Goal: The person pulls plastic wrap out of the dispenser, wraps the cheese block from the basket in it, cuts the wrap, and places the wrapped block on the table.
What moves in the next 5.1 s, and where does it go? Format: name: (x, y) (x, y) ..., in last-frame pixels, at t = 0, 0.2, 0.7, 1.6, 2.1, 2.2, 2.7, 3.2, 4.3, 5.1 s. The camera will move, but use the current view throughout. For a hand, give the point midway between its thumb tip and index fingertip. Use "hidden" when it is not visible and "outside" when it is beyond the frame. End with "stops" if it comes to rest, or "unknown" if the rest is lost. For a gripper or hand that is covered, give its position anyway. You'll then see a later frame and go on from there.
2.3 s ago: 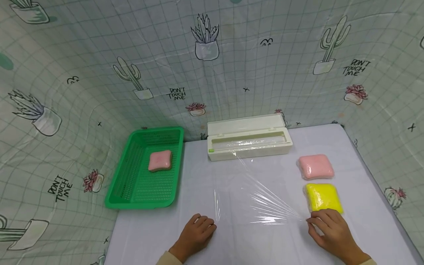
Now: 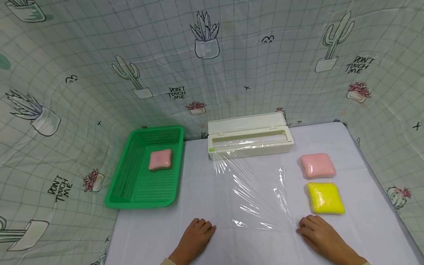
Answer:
pink cheese block: (160, 160) (160, 160) (160, 160) (160, 160) (162, 160) (163, 159) (163, 159) (163, 159) (179, 157) (239, 188)
left hand: (214, 228) (215, 229) (211, 225) (165, 163) (166, 158) (166, 158) (164, 159) (168, 157) (180, 157) (239, 184)

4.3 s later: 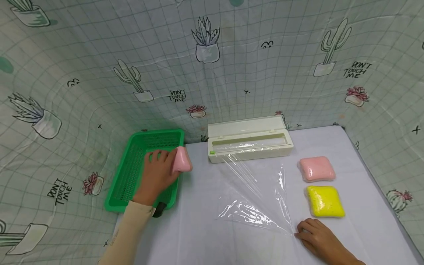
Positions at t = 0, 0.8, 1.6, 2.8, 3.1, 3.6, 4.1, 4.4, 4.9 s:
pink cheese block: (180, 160) (240, 191) (254, 203) (249, 205) (249, 205) (245, 208) (245, 209) (243, 203) (242, 198)
clear plastic wrap sheet: (254, 194) (254, 194) (254, 194) (254, 194) (254, 193) (251, 191) (251, 189) (250, 186) (248, 183)
left hand: (180, 160) (239, 187) (256, 200) (228, 216) (224, 216) (220, 224) (221, 226) (219, 218) (219, 204)
right hand: (297, 236) (297, 236) (297, 237) (295, 237) (295, 237) (298, 230) (297, 222) (296, 212) (287, 198)

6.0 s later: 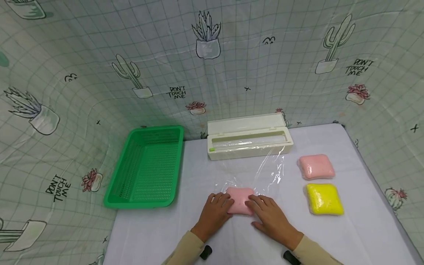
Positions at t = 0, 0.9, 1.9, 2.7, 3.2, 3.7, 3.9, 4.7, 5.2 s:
pink cheese block: (240, 201) (246, 198) (241, 179) (241, 169) stops
clear plastic wrap sheet: (249, 182) (248, 179) (247, 172) (245, 166) (245, 164) (245, 164) (245, 165) stops
left hand: (234, 206) (240, 202) (237, 173) (241, 171) (240, 168) (239, 166) (226, 158) (214, 148) (216, 148)
right hand: (251, 211) (256, 195) (249, 177) (246, 171) (245, 167) (245, 166) (245, 167) (240, 166) (229, 156)

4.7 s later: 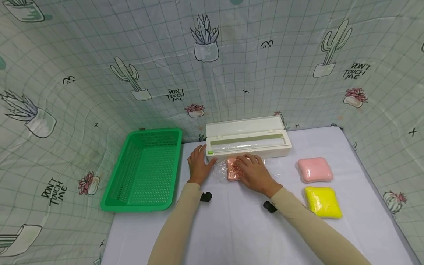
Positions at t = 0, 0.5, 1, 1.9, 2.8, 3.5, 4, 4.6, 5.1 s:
small green slide cutter: (210, 152) (210, 152) (210, 152) (211, 153) (217, 153) (220, 152) (223, 152) stops
right hand: (239, 168) (228, 159) (214, 152) (212, 152) (218, 150) (221, 151) (224, 150) stops

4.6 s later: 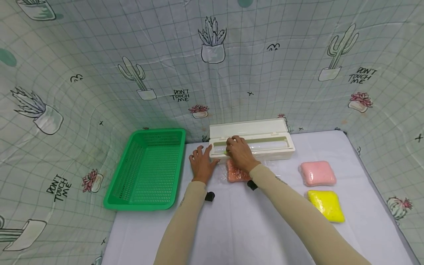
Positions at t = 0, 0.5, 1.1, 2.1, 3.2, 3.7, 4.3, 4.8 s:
small green slide cutter: (227, 152) (229, 153) (230, 152) (251, 151) (263, 150) (276, 149) (282, 148) (292, 148)
right hand: (228, 151) (229, 151) (230, 151) (252, 150) (263, 149) (276, 149) (284, 148) (294, 147)

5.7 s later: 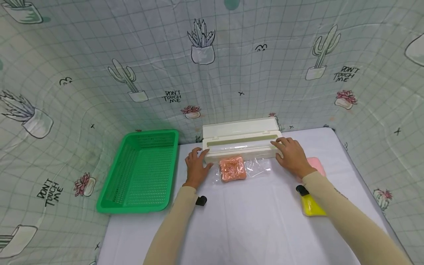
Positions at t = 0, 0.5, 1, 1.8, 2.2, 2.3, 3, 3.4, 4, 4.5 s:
pink cheese block: (233, 169) (232, 170) (232, 170) (232, 171) (232, 171) (230, 170) (231, 172) (231, 175) (232, 186) (231, 184)
clear plastic wrap sheet: (241, 169) (240, 168) (239, 170) (237, 171) (238, 170) (238, 170) (233, 172) (234, 175) (237, 196) (239, 195)
left hand: (213, 155) (219, 165) (212, 163) (210, 171) (209, 174) (208, 174) (230, 173) (229, 175) (231, 181) (236, 200)
right hand: (274, 147) (265, 150) (268, 151) (267, 164) (270, 164) (272, 163) (236, 171) (237, 177) (237, 187) (249, 190)

